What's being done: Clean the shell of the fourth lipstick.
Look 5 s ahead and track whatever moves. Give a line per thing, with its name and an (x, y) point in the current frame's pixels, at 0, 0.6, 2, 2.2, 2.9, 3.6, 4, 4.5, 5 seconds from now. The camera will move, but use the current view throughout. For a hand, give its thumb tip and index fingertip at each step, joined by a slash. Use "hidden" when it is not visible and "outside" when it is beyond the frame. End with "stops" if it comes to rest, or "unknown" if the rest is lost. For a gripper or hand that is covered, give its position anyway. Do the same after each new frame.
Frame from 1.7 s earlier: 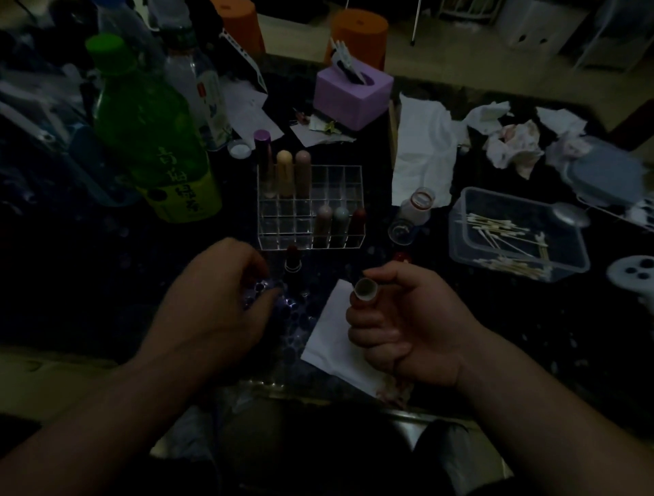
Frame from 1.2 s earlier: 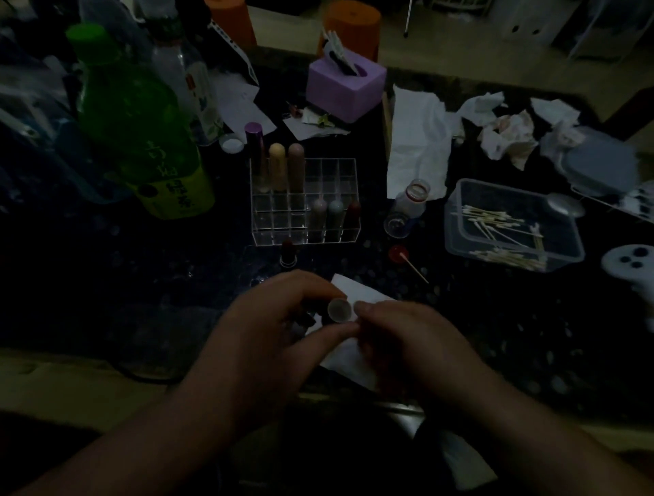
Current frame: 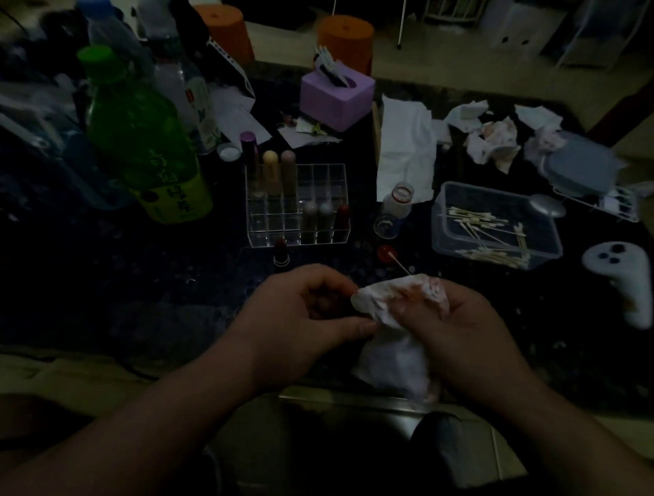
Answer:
dark blue lipstick cap: (350, 308) (351, 318) (346, 304) (351, 300) (345, 306) (245, 267) (220, 247) (216, 233) (294, 235)
dark blue lipstick body: (281, 257) (281, 257) (281, 257) (281, 257) (281, 257) (281, 257) (281, 257) (269, 256) (312, 248)
stained white tissue: (399, 337) (399, 357) (393, 330) (385, 346) (383, 356) (353, 329) (354, 344) stops
left hand: (374, 329)/(362, 302) (376, 333)/(371, 310) (355, 280)/(354, 324) (347, 294)/(362, 305) (338, 299)/(346, 311) (253, 290)/(253, 263) (218, 255)/(219, 256) (257, 264)/(248, 240) (323, 252)/(329, 255)
right hand: (389, 302)/(372, 295) (381, 332)/(357, 323) (362, 316)/(355, 325) (355, 307)/(351, 313) (352, 309)/(345, 321) (357, 284)/(361, 276) (284, 276)/(297, 252) (255, 269)/(254, 261) (302, 279)/(301, 274)

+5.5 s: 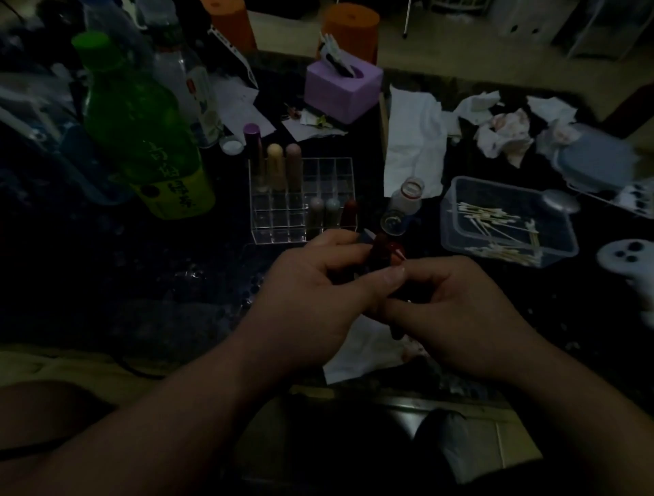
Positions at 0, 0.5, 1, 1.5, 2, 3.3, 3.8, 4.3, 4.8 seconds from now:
dark blue lipstick cap: (365, 237) (350, 235) (336, 233) (317, 233) (335, 218) (329, 233) (315, 214) (316, 246) (308, 197)
dark blue lipstick body: (384, 261) (369, 256) (351, 251) (340, 249) (347, 251) (349, 255) (335, 259) (316, 293) (299, 223)
left hand: (395, 273)/(403, 261) (382, 258)/(391, 270) (367, 252)/(372, 253) (351, 247)/(361, 249) (349, 230)/(352, 233) (311, 223)/(315, 211) (319, 245)/(313, 180) (324, 273)/(321, 214) (239, 192)/(245, 215)
right hand: (364, 301)/(355, 294) (349, 299)/(347, 299) (331, 286)/(346, 284) (320, 273)/(340, 279) (346, 257)/(343, 267) (352, 261)/(345, 271) (341, 237)/(312, 248) (327, 254)/(319, 236) (304, 212)/(306, 181)

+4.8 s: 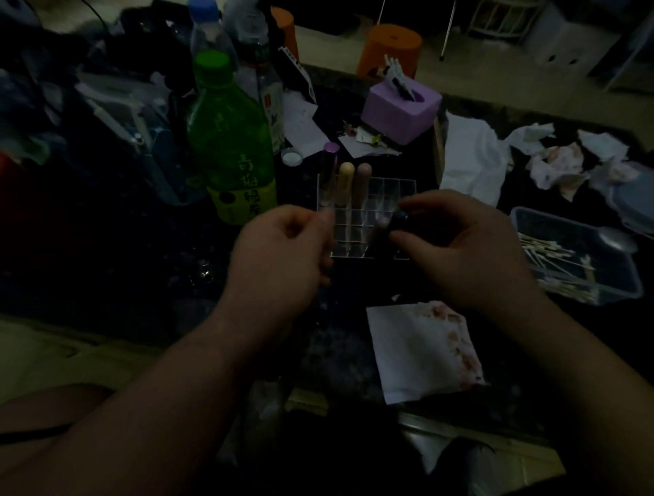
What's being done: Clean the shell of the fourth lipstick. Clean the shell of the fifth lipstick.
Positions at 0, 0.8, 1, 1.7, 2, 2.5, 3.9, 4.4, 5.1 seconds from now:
dark blue lipstick cap: (399, 221) (366, 226) stops
dark blue lipstick body: (387, 245) (364, 243) stops
pink lipstick body: (359, 197) (359, 197) (358, 197) (422, 319) (423, 312) (431, 288) (429, 291) stops
pink lipstick cap: (363, 175) (363, 175) (362, 173) (422, 271) (410, 275) (364, 236) (376, 263) (376, 274) hidden
left hand: (334, 211)/(335, 232) (313, 189)/(314, 234) (318, 193)/(318, 236) (420, 295)/(432, 264) (403, 256)/(421, 290) (358, 219)/(369, 236) (384, 263)/(380, 253) (382, 266)/(379, 236) (451, 293)/(442, 274)
right hand: (390, 235)/(396, 205) (359, 170)/(371, 151) (359, 172)/(360, 153) (414, 272)/(425, 231) (425, 315)/(424, 321) (440, 303)/(435, 317) (423, 307)/(430, 304) (426, 306)/(425, 310) (424, 315)/(411, 313)

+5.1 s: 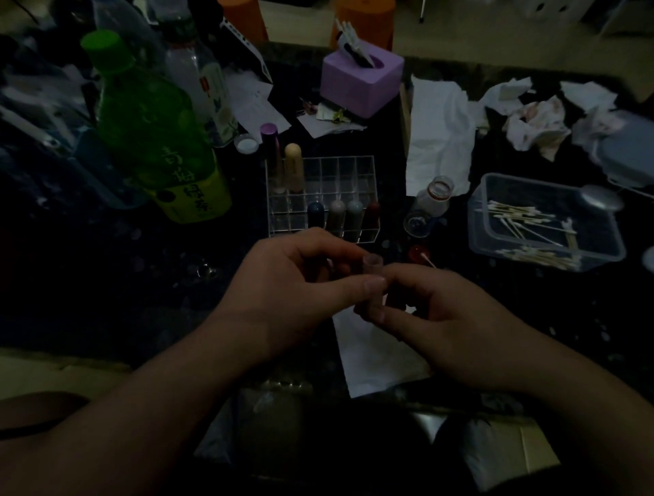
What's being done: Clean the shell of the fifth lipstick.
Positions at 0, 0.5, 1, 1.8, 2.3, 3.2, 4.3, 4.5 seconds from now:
stained white tissue: (376, 353) (376, 353) (376, 353) (376, 353) (376, 353) (373, 362) (419, 354) (418, 369)
pink lipstick body: (373, 281) (366, 248) (376, 260) (381, 254) (344, 230) (363, 274) (395, 275) (400, 276)
left hand: (385, 281)/(381, 259) (351, 229)/(371, 220) (360, 238)/(371, 233) (365, 234)/(376, 225) (358, 243)/(368, 252) (377, 308)/(371, 296) (399, 307)/(401, 305) (405, 308)/(412, 309)
right hand: (368, 305)/(357, 304) (380, 253)/(348, 262) (385, 244)/(356, 250) (395, 238)/(357, 250) (375, 252)/(362, 289) (399, 332)/(396, 329) (433, 278)/(389, 303) (424, 296)/(394, 299)

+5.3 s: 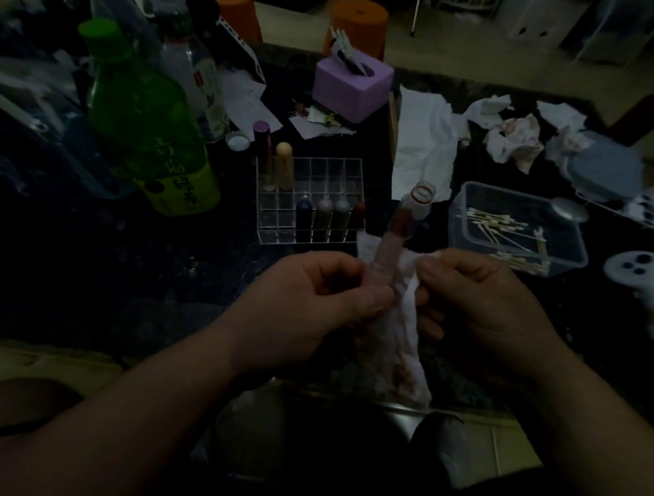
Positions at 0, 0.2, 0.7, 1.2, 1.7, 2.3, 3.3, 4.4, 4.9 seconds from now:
stained white tissue: (399, 327) (401, 327) (403, 361) (419, 346) (414, 339) (426, 336) (419, 326) (433, 338) (447, 346)
pink lipstick body: (383, 265) (386, 277) (400, 292) (407, 290) (423, 283) (438, 277) (425, 275) (430, 287) (436, 287)
left hand: (382, 298)/(387, 296) (385, 309)/(391, 291) (393, 325)/(393, 334) (413, 319)/(383, 295) (415, 320)/(399, 291) (417, 295)/(414, 275) (406, 303)/(400, 270) (409, 317)/(408, 277) (408, 315)/(409, 273)
right hand: (422, 267)/(413, 293) (402, 273)/(369, 271) (397, 321)/(395, 309) (407, 321)/(404, 286) (414, 299)/(404, 285) (436, 288)/(431, 261) (436, 284)/(433, 258) (440, 297)/(440, 281) (455, 295)/(459, 280)

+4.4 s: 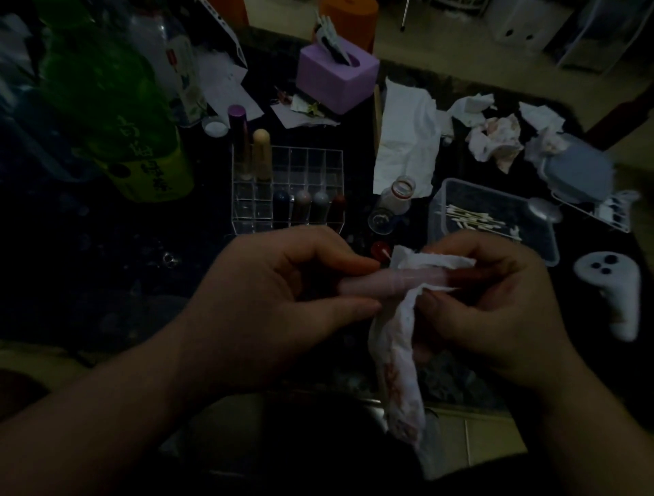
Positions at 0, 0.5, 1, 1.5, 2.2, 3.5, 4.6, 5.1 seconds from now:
stained white tissue: (398, 335) (410, 343) (400, 348) (392, 351) (401, 342) (339, 345) stops
pink lipstick body: (401, 282) (407, 282) (396, 294) (386, 304) (377, 304) (289, 204) (243, 246) (251, 245)
pink lipstick cap: (286, 252) (286, 252) (286, 252) (286, 252) (286, 252) (286, 252) (286, 252) (318, 259)
right hand: (410, 293)/(411, 276) (425, 291)/(429, 275) unknown

